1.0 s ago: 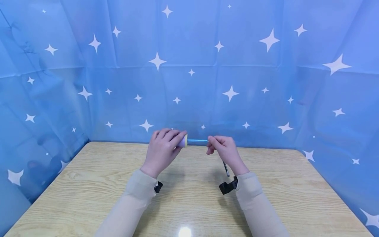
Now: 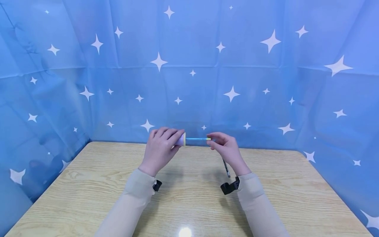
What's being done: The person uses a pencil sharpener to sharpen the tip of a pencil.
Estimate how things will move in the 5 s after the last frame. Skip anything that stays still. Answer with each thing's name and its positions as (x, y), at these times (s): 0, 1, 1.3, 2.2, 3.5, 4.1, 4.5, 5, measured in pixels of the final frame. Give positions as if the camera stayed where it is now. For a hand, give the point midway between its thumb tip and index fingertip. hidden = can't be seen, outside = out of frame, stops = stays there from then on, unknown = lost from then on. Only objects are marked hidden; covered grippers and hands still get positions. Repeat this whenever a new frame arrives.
right hand: (211, 139) (212, 142) (213, 143) (212, 139) (213, 142) (204, 143) stops

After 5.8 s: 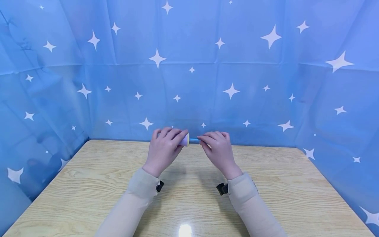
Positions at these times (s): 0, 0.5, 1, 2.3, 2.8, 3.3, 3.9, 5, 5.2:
purple pencil sharpener with yellow cap: (181, 139) (182, 140) (182, 140) (178, 137) (176, 135) (175, 135) (175, 135) (170, 133) (168, 132)
blue pencil with yellow end: (198, 140) (199, 140) (199, 140) (199, 138) (201, 137) (203, 137) (205, 135) (210, 134) (210, 133)
left hand: (190, 139) (190, 139) (190, 140) (187, 137) (185, 136) (183, 135) (183, 135) (178, 132) (175, 131)
right hand: (203, 141) (203, 141) (204, 141) (206, 140) (208, 139) (210, 138) (212, 137) (216, 135) (217, 135)

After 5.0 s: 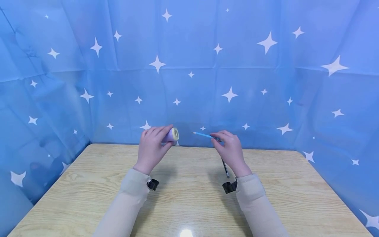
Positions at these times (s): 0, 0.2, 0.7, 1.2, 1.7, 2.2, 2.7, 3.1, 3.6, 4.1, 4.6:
purple pencil sharpener with yellow cap: (170, 136) (168, 135) (160, 134) (153, 140) (148, 147) (147, 153) (148, 156) stops
blue pencil with yellow end: (208, 136) (209, 136) (210, 136) (211, 137) (211, 138) (212, 140) (216, 144) (223, 145) (229, 151) (235, 157) (236, 163)
left hand: (177, 135) (175, 134) (168, 133) (160, 139) (153, 146) (153, 152) (155, 155) stops
right hand: (215, 138) (215, 138) (216, 137) (217, 138) (217, 140) (218, 142) (223, 145) (230, 147) (235, 153) (240, 157) (241, 166)

